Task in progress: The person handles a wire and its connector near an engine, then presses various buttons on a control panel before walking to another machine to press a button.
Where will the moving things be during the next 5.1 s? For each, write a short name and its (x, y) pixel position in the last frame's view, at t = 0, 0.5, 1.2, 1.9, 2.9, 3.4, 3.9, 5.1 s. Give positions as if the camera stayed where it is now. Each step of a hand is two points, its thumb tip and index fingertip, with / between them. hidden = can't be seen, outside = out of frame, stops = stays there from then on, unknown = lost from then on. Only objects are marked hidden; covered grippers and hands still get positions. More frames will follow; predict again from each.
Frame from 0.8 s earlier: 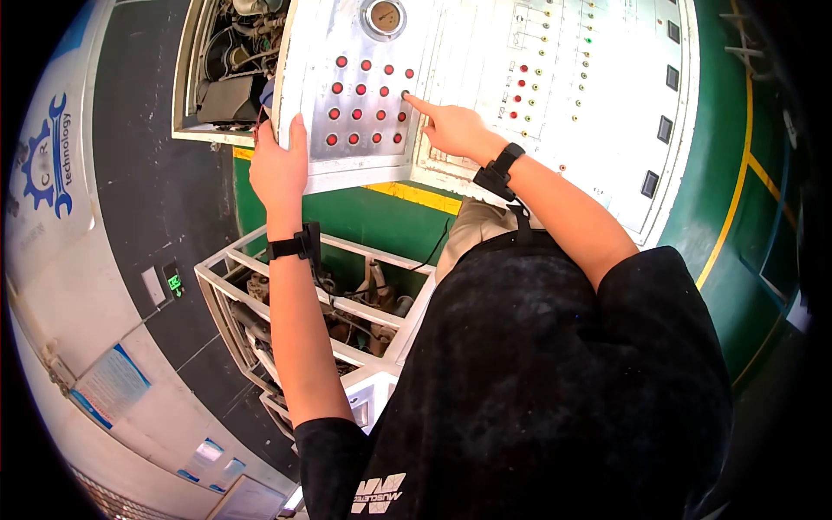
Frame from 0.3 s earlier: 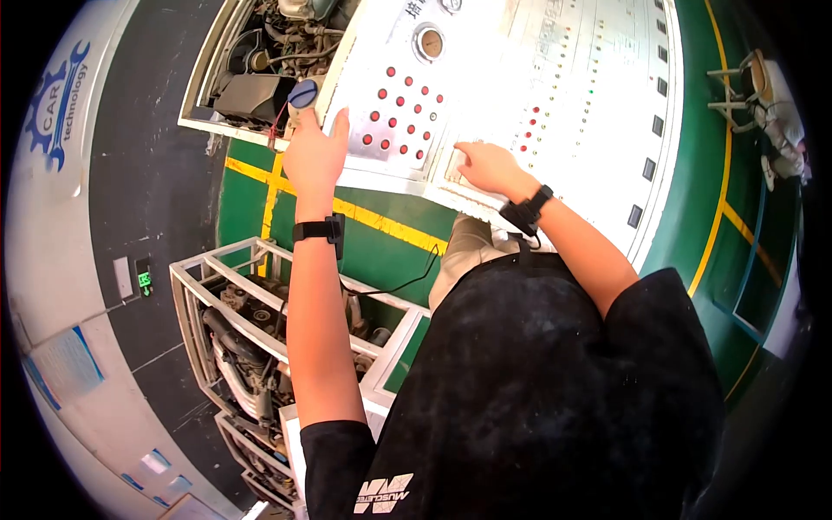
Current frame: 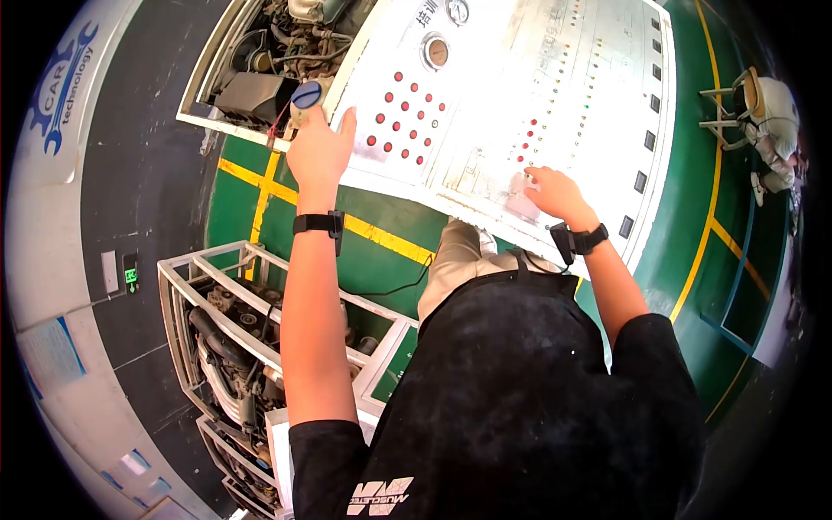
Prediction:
left hand: (353, 110)/(320, 120) (353, 111)/(320, 120) (349, 120)/(321, 123) (351, 125)/(319, 104) (356, 162)/(321, 140) (618, 266)/(618, 233) (673, 288)/(671, 267) (681, 189)/(671, 189)
right hand: (527, 187)/(526, 173) (518, 158)/(527, 161) (522, 177)/(527, 180) (539, 413)/(538, 415) (608, 362)/(607, 357) (637, 383)/(636, 380) (644, 395)/(640, 393) (761, 156)/(758, 155)

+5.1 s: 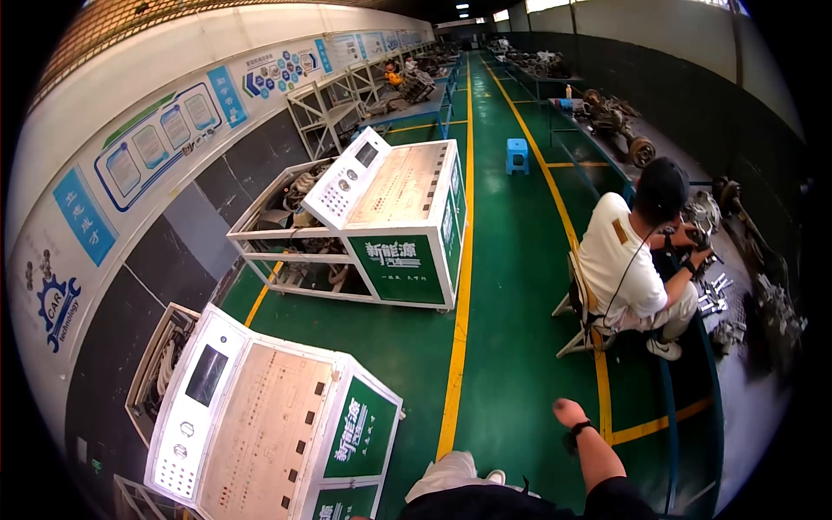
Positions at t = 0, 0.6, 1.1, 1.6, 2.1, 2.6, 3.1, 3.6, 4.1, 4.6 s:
left hand: outside (460, 304)/(458, 306) (503, 199)/(503, 200) (504, 169)/(505, 171) (486, 150)/(486, 152) (490, 126)/(490, 127) (511, 117)/(512, 118) (513, 109)/(513, 111) (482, 132)/(480, 133) (517, 106)/(517, 108)
right hand: (555, 411)/(556, 409) (518, 305)/(521, 305) (491, 209)/(485, 218) (491, 173)/(486, 177) (481, 154)/(479, 157) (487, 125)/(485, 128) (501, 112)/(501, 115) (511, 109)/(514, 114) (569, 133)/(570, 136) (561, 111)/(563, 113)

